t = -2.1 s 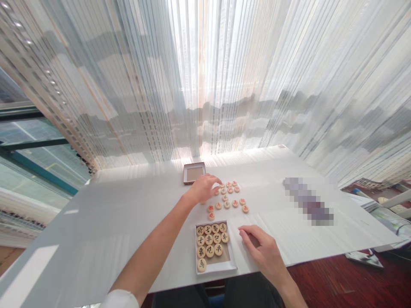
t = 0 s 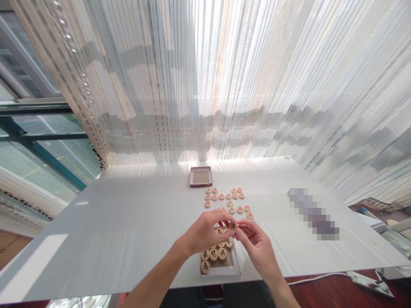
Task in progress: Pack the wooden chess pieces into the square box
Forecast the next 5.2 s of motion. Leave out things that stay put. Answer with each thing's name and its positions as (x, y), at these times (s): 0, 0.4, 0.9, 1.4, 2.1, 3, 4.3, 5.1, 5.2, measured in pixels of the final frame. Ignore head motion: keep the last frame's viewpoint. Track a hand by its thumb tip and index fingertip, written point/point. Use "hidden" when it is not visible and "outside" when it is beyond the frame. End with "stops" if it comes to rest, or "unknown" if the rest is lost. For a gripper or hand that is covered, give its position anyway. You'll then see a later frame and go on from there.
round wooden chess piece with black character: (233, 227) (234, 228) (236, 227) (236, 227) (236, 231) (237, 229) (214, 266) stops
left hand: (235, 233)/(238, 225) (209, 236)/(214, 232) (200, 236)/(205, 230) stops
right hand: (237, 230)/(236, 224) (236, 230)/(234, 223) (236, 230)/(234, 223) (233, 232)/(234, 222) (233, 236)/(233, 226) (236, 234)/(240, 230) (213, 263)/(211, 270) (214, 259)/(210, 259) (216, 258)/(211, 258)

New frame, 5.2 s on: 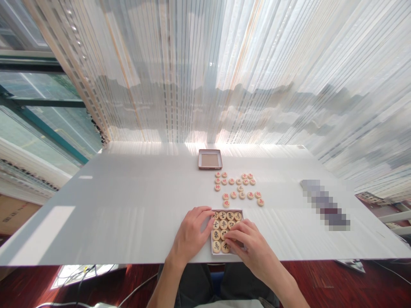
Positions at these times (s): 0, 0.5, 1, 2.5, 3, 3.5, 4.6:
left hand: (212, 219)/(216, 214) (212, 220)/(216, 214) (212, 219)/(216, 215) (213, 219)/(217, 214) (213, 219)/(217, 214) (231, 213)/(236, 209) (250, 195)/(247, 197)
right hand: (229, 240)/(225, 240) (238, 237)/(236, 236) (240, 239)/(238, 238) (249, 225)/(245, 221) (263, 222)/(259, 221) (265, 222)/(261, 222) (267, 223)/(262, 224)

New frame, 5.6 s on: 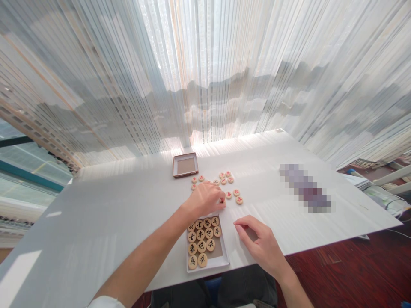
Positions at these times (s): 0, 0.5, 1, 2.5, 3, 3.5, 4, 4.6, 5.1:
round wooden chess piece with black character: (222, 199) (228, 201) (234, 223) (230, 225) (230, 226) (229, 226) (226, 237) (219, 246) (216, 244)
left hand: (223, 202)/(221, 204) (229, 204)/(227, 201) (233, 230)/(235, 223) (182, 236)/(186, 233) stops
right hand: (238, 227)/(235, 228) (240, 224)/(236, 223) (240, 226)/(239, 223) (227, 231)/(226, 223) (226, 231)/(228, 224) (225, 232)/(226, 224) (221, 240)/(219, 239) (217, 248)/(214, 249) (215, 245)/(215, 248)

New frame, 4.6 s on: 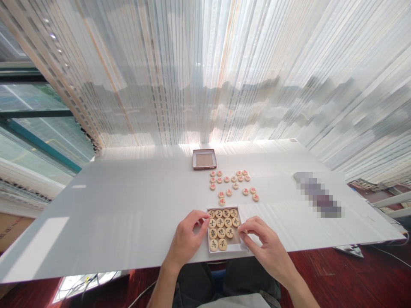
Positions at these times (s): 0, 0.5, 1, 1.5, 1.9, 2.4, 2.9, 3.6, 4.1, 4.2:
round wooden chess piece with black character: (235, 186) (235, 186) (235, 186) (235, 186) (235, 186) (235, 186) (236, 186) (238, 186) (254, 209) (251, 209)
left hand: (208, 220)/(211, 219) (207, 221)/(210, 219) (207, 221)/(211, 219) (207, 220)/(211, 219) (207, 220)/(211, 219) (227, 199)/(230, 199) (241, 184)/(238, 184) (238, 184)/(236, 184) (257, 208)/(254, 208) (254, 210)/(253, 211)
right hand: (243, 232)/(239, 234) (238, 231)/(238, 234) (239, 230)/(237, 229) (242, 236)/(239, 232) (246, 232)/(241, 229) (264, 217)/(260, 215) (268, 217)/(264, 214) (268, 217)/(264, 215) (263, 206)/(258, 201) (259, 208)/(254, 203)

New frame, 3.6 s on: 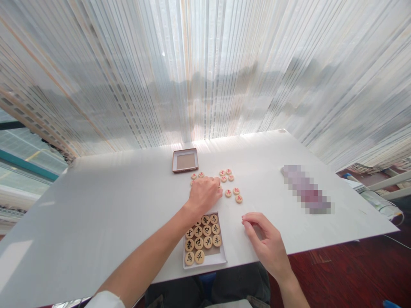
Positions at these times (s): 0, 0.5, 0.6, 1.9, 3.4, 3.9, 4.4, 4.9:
round wooden chess piece with black character: (220, 188) (232, 216) (229, 217) (224, 220) (217, 234) (208, 240) (196, 229) (192, 228)
left hand: (218, 187)/(217, 187) (232, 217)/(230, 216) (230, 219)/(229, 219) (180, 230)/(184, 225) (189, 243)/(194, 239) (209, 244)/(210, 239) (196, 231)/(200, 222) (192, 233)/(197, 221)
right hand: (247, 224)/(243, 221) (239, 214)/(236, 207) (233, 216)/(232, 209) (223, 228)/(221, 214) (217, 242)/(214, 227) (211, 252)/(203, 238) (228, 231)/(225, 224) (232, 226)/(229, 222)

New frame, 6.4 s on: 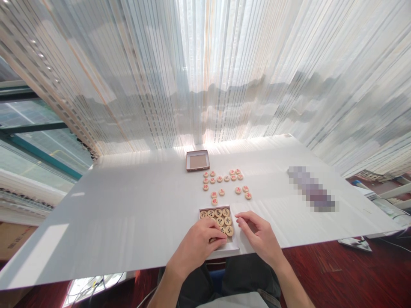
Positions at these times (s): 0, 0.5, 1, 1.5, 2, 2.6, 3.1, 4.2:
round wooden chess piece with black character: (227, 178) (227, 178) (227, 178) (227, 178) (227, 178) (226, 178) (231, 179) (236, 209)
left hand: (226, 241)/(230, 243) (223, 240)/(229, 243) (202, 224)/(207, 220) (198, 222)/(200, 212) stops
right hand: (240, 220)/(235, 217) (242, 218)/(238, 217) (241, 218)/(238, 217) (235, 221)/(232, 220) (235, 210)/(231, 207) (226, 180)/(224, 180) (231, 184)/(227, 181) (237, 215)/(235, 205)

